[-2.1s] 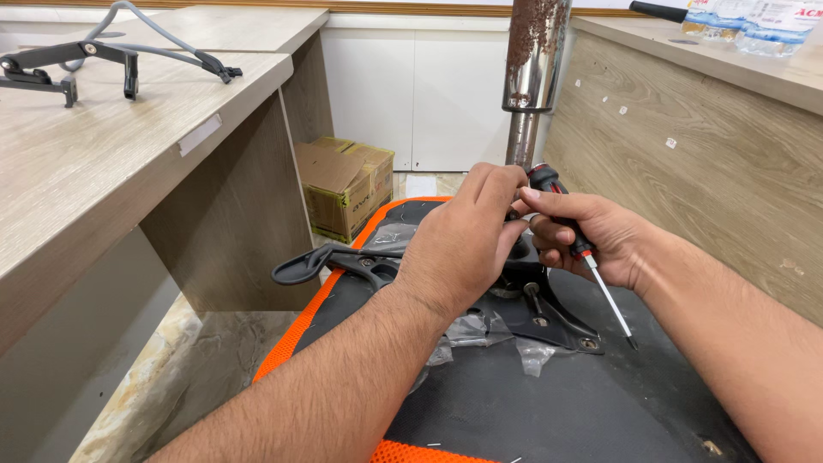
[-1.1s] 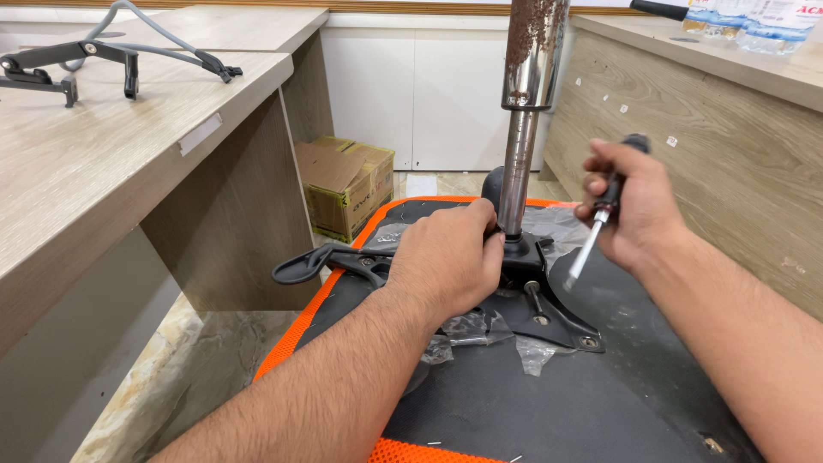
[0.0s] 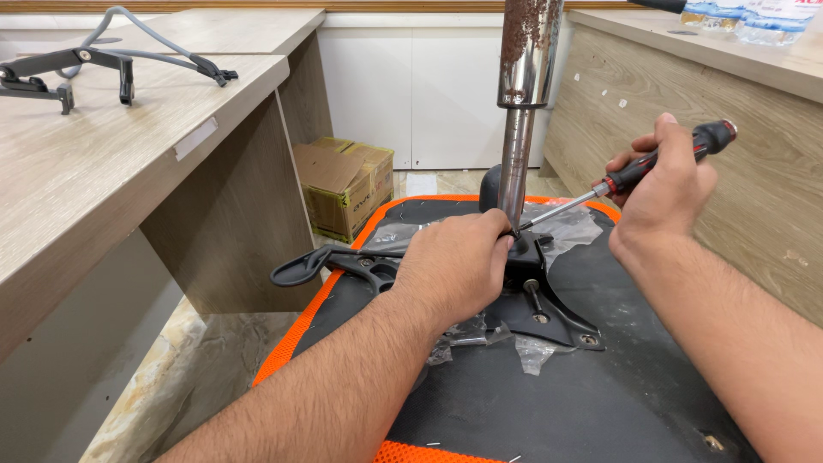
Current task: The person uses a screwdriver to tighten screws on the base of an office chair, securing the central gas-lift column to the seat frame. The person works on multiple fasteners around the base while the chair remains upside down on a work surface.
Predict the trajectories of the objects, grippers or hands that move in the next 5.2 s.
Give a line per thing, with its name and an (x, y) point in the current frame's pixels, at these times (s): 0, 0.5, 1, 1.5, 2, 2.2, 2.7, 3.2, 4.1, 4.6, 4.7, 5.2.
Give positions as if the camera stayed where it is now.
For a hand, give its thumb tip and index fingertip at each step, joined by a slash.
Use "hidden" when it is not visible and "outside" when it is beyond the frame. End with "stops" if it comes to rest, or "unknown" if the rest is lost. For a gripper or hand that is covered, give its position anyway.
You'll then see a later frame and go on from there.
red and black screwdriver: (620, 181) (618, 180) (605, 178) (600, 174) (585, 163) (585, 173) (561, 177) (548, 184) (550, 188) (626, 179) (633, 168) (531, 212)
dark screw: (512, 233) (513, 232) (500, 228) (503, 240) (489, 231) (486, 234) (462, 228) (451, 229) (454, 229) (488, 235) (489, 232) (484, 227)
left hand: (506, 242)/(496, 239) (501, 238)/(498, 238) (498, 233)/(491, 233) (505, 250)/(494, 248) (492, 240)/(483, 243) (490, 238)/(482, 243) (465, 237)/(451, 246) (455, 236)/(444, 245) (459, 236)/(445, 244) (492, 242)/(480, 247) (496, 237)/(483, 240) (490, 232)/(482, 234)
right hand: (671, 118)/(648, 143) (664, 122)/(639, 143) (641, 111)/(636, 139) (688, 99)/(657, 110) (664, 99)/(664, 106) (629, 102)/(652, 97) (627, 111)/(616, 138) (597, 132)/(598, 137) (585, 133)/(587, 144) (630, 108)/(630, 137) (616, 111)/(622, 132) (492, 232)/(500, 230)

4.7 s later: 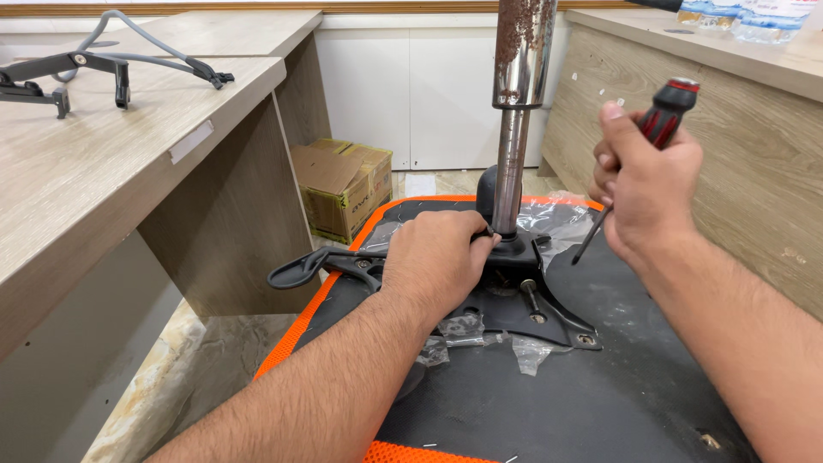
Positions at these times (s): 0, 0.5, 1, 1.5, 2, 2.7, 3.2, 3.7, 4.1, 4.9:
red and black screwdriver: (630, 167) (529, 212) (532, 210) (607, 190) (618, 195) (565, 216) (555, 216) (560, 207) stops
dark screw: (487, 233) (482, 228) (490, 228) (558, 176) (564, 173) (544, 234) hidden hidden hidden hidden
left hand: (494, 238)/(482, 240) (489, 232)/(480, 235) (492, 231)/(488, 235) (516, 246)/(482, 205) (523, 272)/(485, 222) (516, 273)/(483, 226) (515, 269)/(482, 224) (514, 264)/(478, 216) (514, 263)/(478, 217) (515, 268)/(482, 222)
right hand: (613, 111)/(619, 132) (490, 232)/(499, 230) (496, 228)/(500, 225) (568, 170)/(569, 161) (575, 174)/(581, 172) (550, 230)/(551, 208) (547, 228)/(544, 207) (543, 220)/(548, 207) (546, 219)/(555, 210) (537, 223)/(541, 204)

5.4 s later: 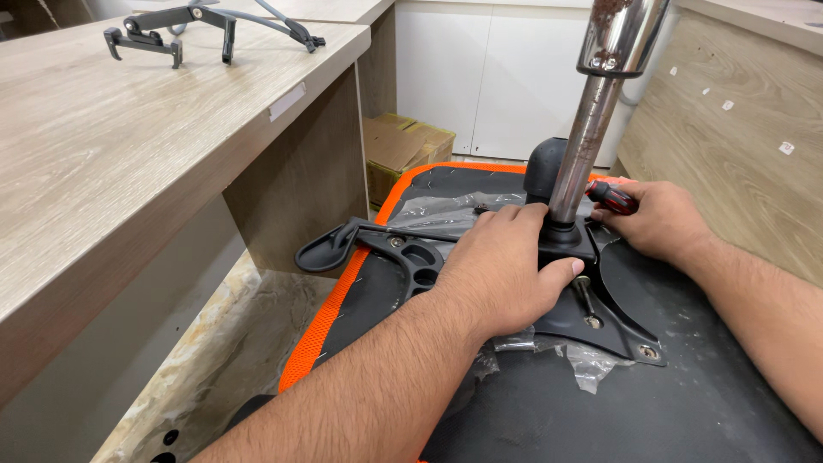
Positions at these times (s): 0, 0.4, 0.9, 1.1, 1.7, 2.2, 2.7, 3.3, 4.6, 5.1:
red and black screwdriver: (622, 202) (625, 194) (622, 199) (622, 200) (620, 199) (617, 199) (609, 198) (610, 197) (635, 129) (625, 143)
right hand: (598, 218)/(602, 194) (600, 207)/(611, 193) (595, 216)/(599, 195) (594, 215)/(601, 201) (592, 216)/(597, 202) (586, 219)/(602, 210) (580, 218)/(594, 208) (583, 219)/(594, 206) (644, 99)/(658, 86) (630, 115)/(644, 101)

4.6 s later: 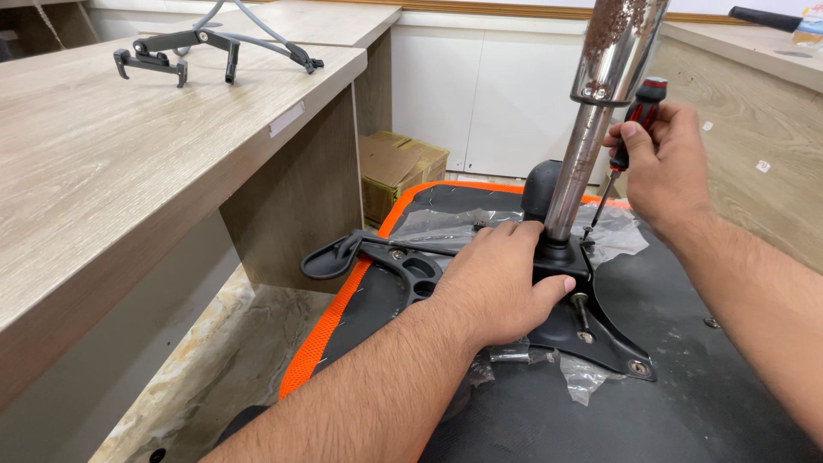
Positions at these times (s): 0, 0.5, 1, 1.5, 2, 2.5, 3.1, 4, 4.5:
red and black screwdriver: (622, 152) (613, 164) (624, 149) (613, 159) (614, 156) (603, 163) (600, 161) (614, 162) (625, 165)
right hand: (630, 124)/(642, 113) (617, 139)/(630, 125) (634, 118)/(646, 107) (609, 139)/(632, 121) (600, 164)/(593, 160) (585, 189)/(583, 193) (586, 197)/(584, 195) (590, 203)/(600, 212) (592, 201)/(596, 215)

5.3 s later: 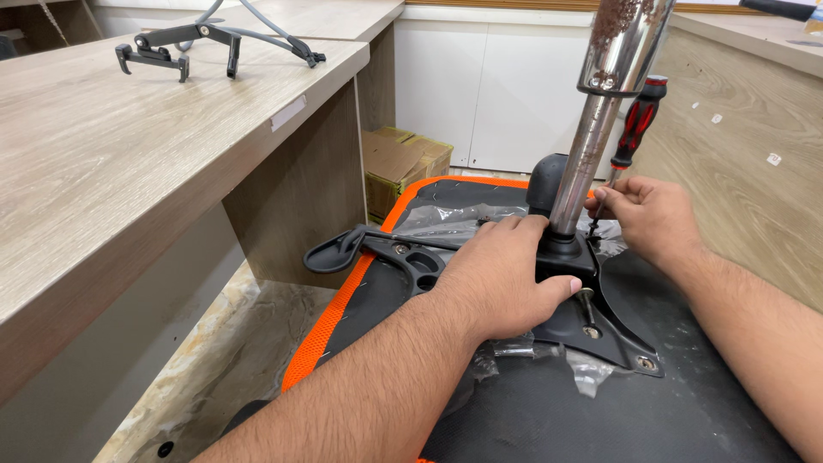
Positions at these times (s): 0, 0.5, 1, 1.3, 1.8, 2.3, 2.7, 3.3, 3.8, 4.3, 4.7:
red and black screwdriver: (624, 153) (622, 153) (625, 152) (632, 156) (621, 153) (631, 157) (628, 158) (624, 156) (626, 155) (630, 159) (641, 163)
right hand: (601, 191)/(598, 197) (600, 191)/(592, 194) (597, 195)/(602, 198) (603, 197)/(606, 203) (599, 191)/(594, 194) (603, 192)/(593, 192) (596, 198)/(610, 211) (592, 200)/(610, 206) (600, 198)/(606, 205) (600, 195)/(603, 205) (608, 190)/(592, 200)

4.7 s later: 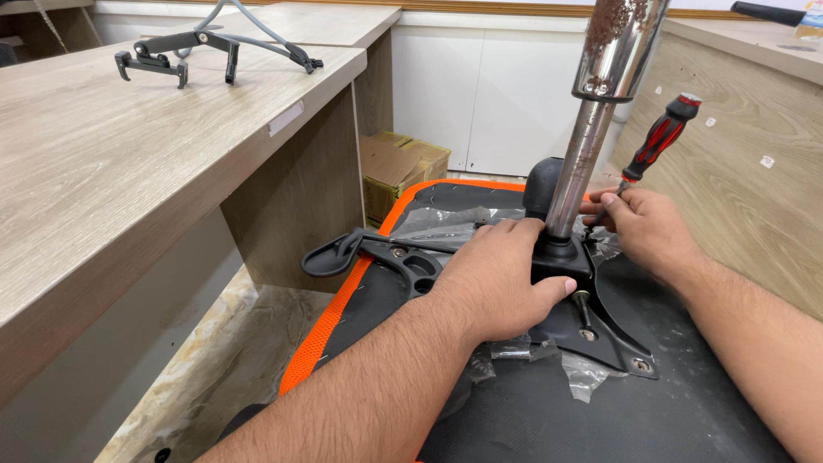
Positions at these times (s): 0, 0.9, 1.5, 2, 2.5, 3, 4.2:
red and black screwdriver: (637, 167) (615, 165) (624, 166) (633, 166) (627, 166) (629, 170) (633, 172)
right hand: (604, 194)/(588, 203) (591, 198)/(589, 208) (594, 199)/(595, 211) (601, 199)/(593, 203) (598, 196)/(587, 200) (591, 203)/(610, 216) (607, 195)/(592, 206)

